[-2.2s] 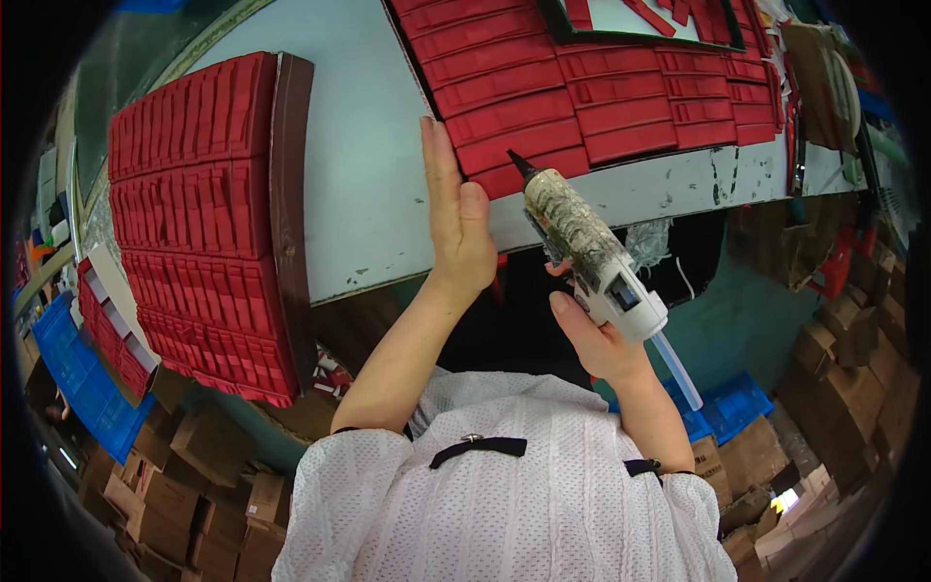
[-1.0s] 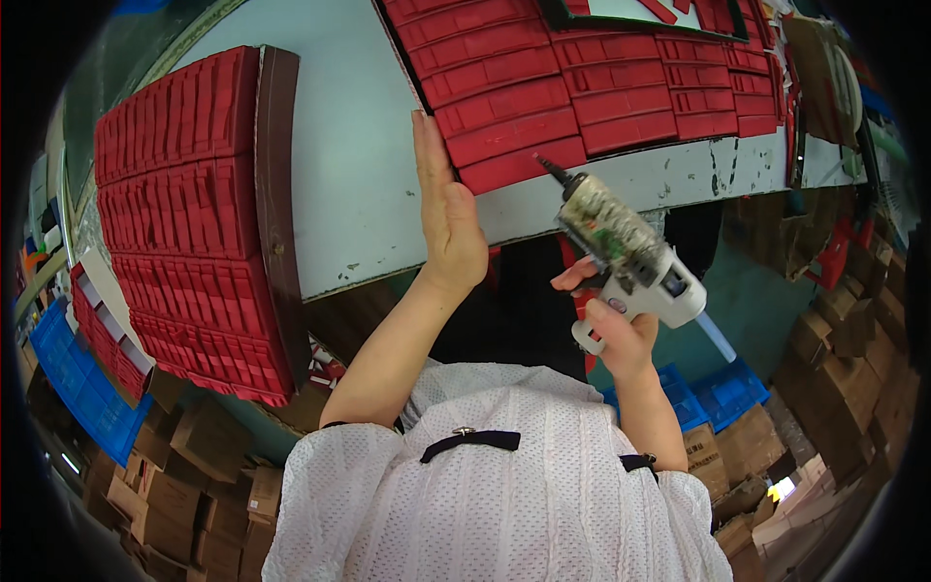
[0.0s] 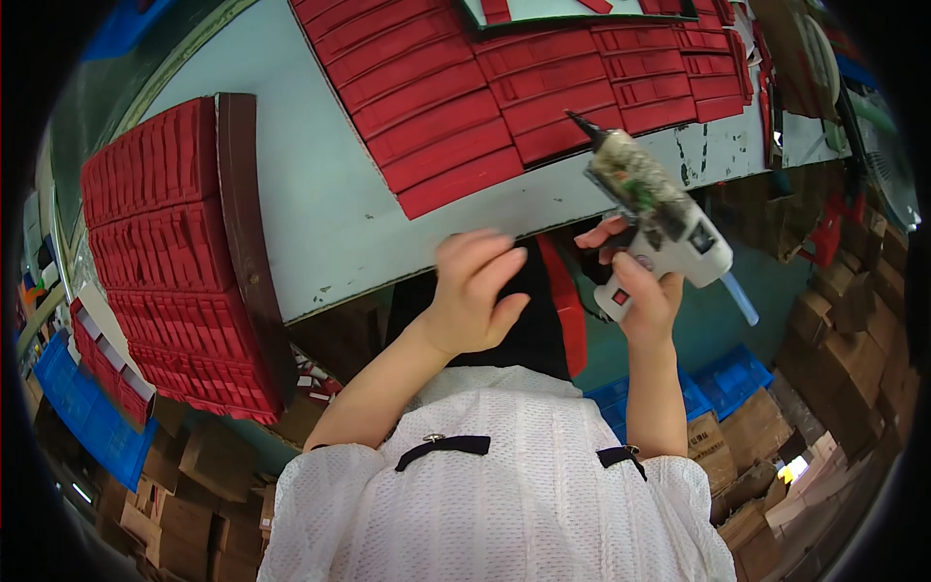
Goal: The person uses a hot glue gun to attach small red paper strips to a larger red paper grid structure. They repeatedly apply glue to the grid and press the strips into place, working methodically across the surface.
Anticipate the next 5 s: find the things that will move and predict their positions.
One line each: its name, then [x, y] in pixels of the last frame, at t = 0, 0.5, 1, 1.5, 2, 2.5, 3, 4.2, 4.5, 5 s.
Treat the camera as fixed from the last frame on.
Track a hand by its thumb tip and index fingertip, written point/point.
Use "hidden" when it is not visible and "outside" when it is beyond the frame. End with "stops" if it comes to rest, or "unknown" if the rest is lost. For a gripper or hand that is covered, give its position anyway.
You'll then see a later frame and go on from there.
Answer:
white hot glue gun: [655, 211] [643, 210] [634, 239] [618, 244] [735, 246] [801, 116] [751, 43] [754, 54] stops
left hand: [519, 291]/[511, 245] [537, 239]/[531, 185] [553, 238]/[543, 184] [550, 235]/[544, 184] [558, 231]/[556, 183] [564, 226]/[562, 181] [891, 418]/[866, 416] [412, 185]/[411, 199] [416, 177]/[411, 192] [422, 181]/[411, 191]
right hand: [614, 258]/[614, 215] [599, 242]/[611, 235] [600, 281]/[607, 243] [593, 273]/[607, 258] [741, 293]/[702, 266] [807, 126]/[774, 108] [743, 14]/[747, 15] [663, 97]/[675, 98] [591, 147]/[611, 136] [500, 139]/[564, 64]

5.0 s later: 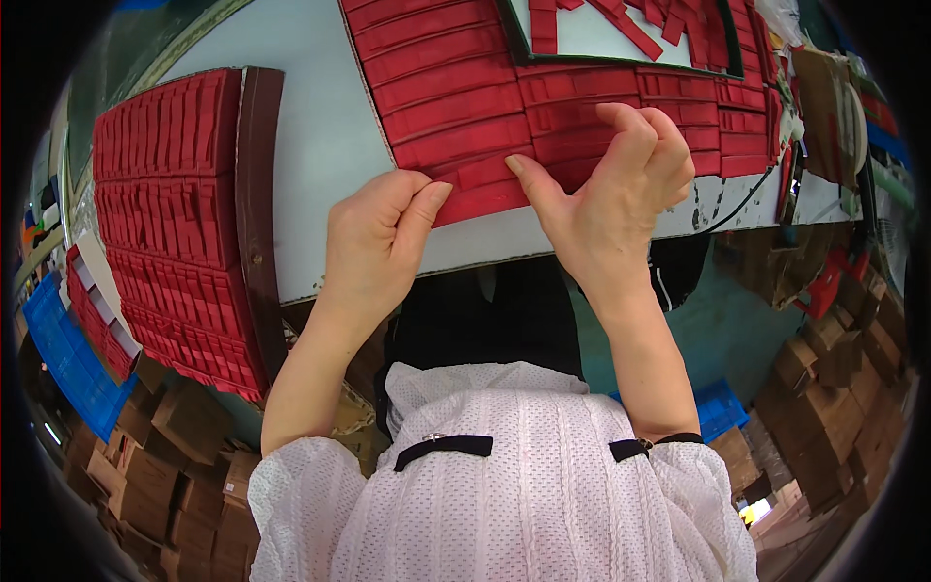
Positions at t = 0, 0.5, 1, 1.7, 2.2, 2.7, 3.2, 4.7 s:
red bow strip: hidden hidden hidden [508, 230] [487, 201] [484, 200] [478, 201] hidden
left hand: [442, 191]/[429, 199] [429, 185]/[415, 201] [435, 199]/[505, 163] [484, 230]/[471, 207] [446, 206]/[435, 216] [452, 212]/[433, 218] [443, 211]/[425, 237] [582, 86]/[593, 119]
right hand: [526, 161]/[606, 101] [528, 162]/[591, 104] [599, 15]/[614, 6] [563, 239]/[576, 229] [616, 207]/[626, 191] [525, 184]/[600, 126] [528, 185]/[590, 129] [687, 110]/[699, 112]

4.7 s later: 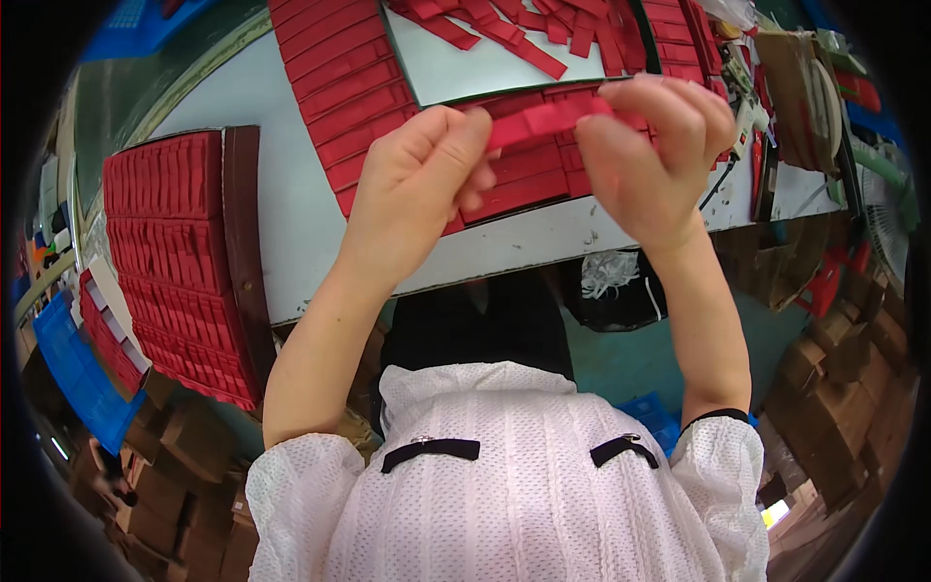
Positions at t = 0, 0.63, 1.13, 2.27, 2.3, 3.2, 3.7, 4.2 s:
red bow strip: [541, 122] [508, 168] stops
red bow strip: hidden hidden hidden [493, 26] [496, 28] [513, 194] stops
left hand: [475, 121]/[497, 148] [462, 177]/[454, 193] [472, 183]/[454, 194] [460, 200]/[498, 171] [464, 198]/[496, 169] [480, 210]/[471, 225] [477, 201]/[473, 217] [474, 208]/[464, 225]
right hand: [589, 121]/[587, 121] [628, 166]/[656, 150] [546, 152]/[601, 98] [525, 24]/[538, 21] [528, 26]/[544, 23] [597, 222]/[605, 207] [563, 240]/[549, 188] [570, 243]/[545, 188]

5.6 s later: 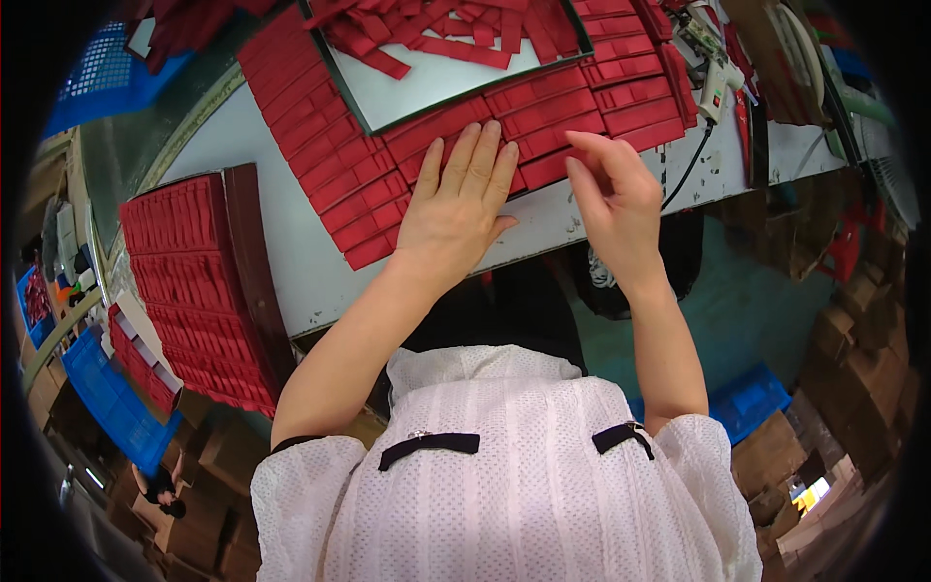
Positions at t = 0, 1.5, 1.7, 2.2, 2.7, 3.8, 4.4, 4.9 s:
left hand: [505, 224]/[510, 144] [423, 209]/[426, 191] [422, 213]/[435, 186] [451, 230]/[448, 192] [513, 196]/[505, 132] [526, 186]/[507, 102] [604, 168]/[623, 98] [531, 184]/[502, 110]
right hand: [572, 162]/[571, 137] [513, 154]/[519, 152] [512, 152]/[518, 148] [443, 154]/[456, 151] [558, 247]/[578, 257] [686, 206]/[689, 210] [711, 80]/[714, 85] [702, 76]/[695, 76]

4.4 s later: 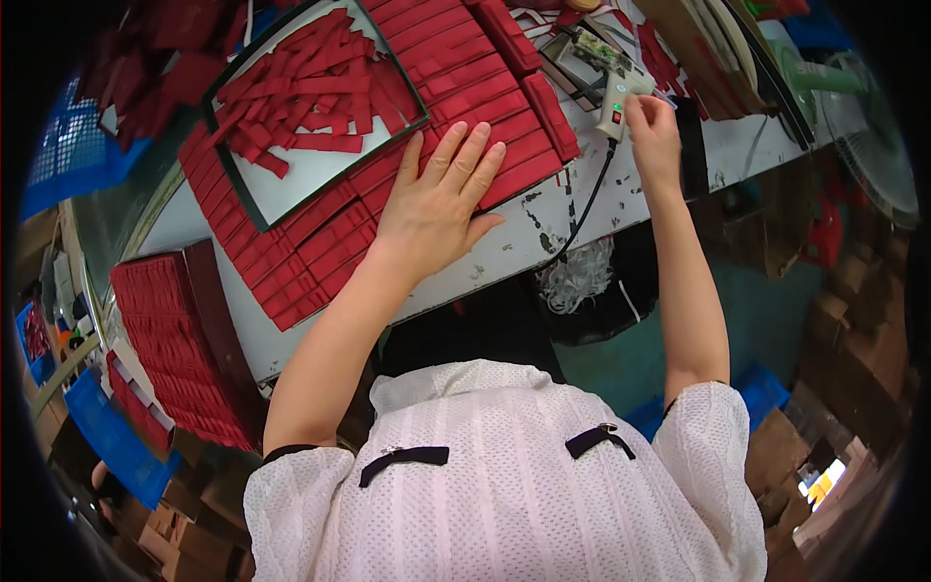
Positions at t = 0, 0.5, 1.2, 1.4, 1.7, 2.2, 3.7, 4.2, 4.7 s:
white hot glue gun: [618, 76] [619, 75] [584, 311] [524, 297] [503, 294] [525, 281] [609, 249] [597, 256] [664, 93]
left hand: [495, 218]/[501, 146] [427, 244]/[386, 183] unknown
right hand: [624, 97]/[635, 101] [613, 95]/[607, 96] [567, 349]/[551, 307] [501, 334]/[501, 301] [486, 333]/[493, 315] [501, 319]/[511, 309] [570, 293]/[574, 252] [567, 283]/[578, 278] [675, 88]/[631, 105]

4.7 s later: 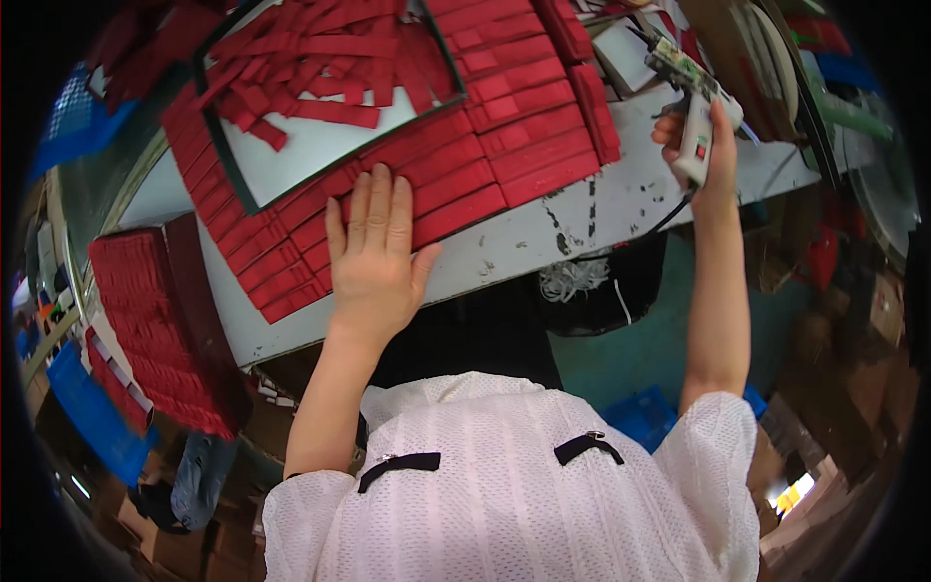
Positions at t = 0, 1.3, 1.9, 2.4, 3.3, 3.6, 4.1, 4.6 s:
white hot glue gun: [700, 102] [659, 74] stops
red bow strip: hidden [463, 177] [459, 212] stops
red bow strip: hidden [410, 73] [410, 73] [410, 73] [410, 73] [410, 73] [410, 73] [441, 117]
left hand: [436, 243]/[404, 178] [419, 178]/[430, 202] [419, 228]/[413, 238] [418, 225]/[412, 235] [427, 237]/[442, 210] [437, 251]/[471, 210] [435, 245]/[487, 197] [420, 214]/[429, 199]
right hand: [714, 100]/[667, 109] [509, 169]/[505, 167] [573, 183]/[596, 172] [508, 251]/[500, 238] [509, 255]/[502, 242] [510, 261]/[505, 247] [492, 81]/[492, 76] [506, 105]/[499, 98]

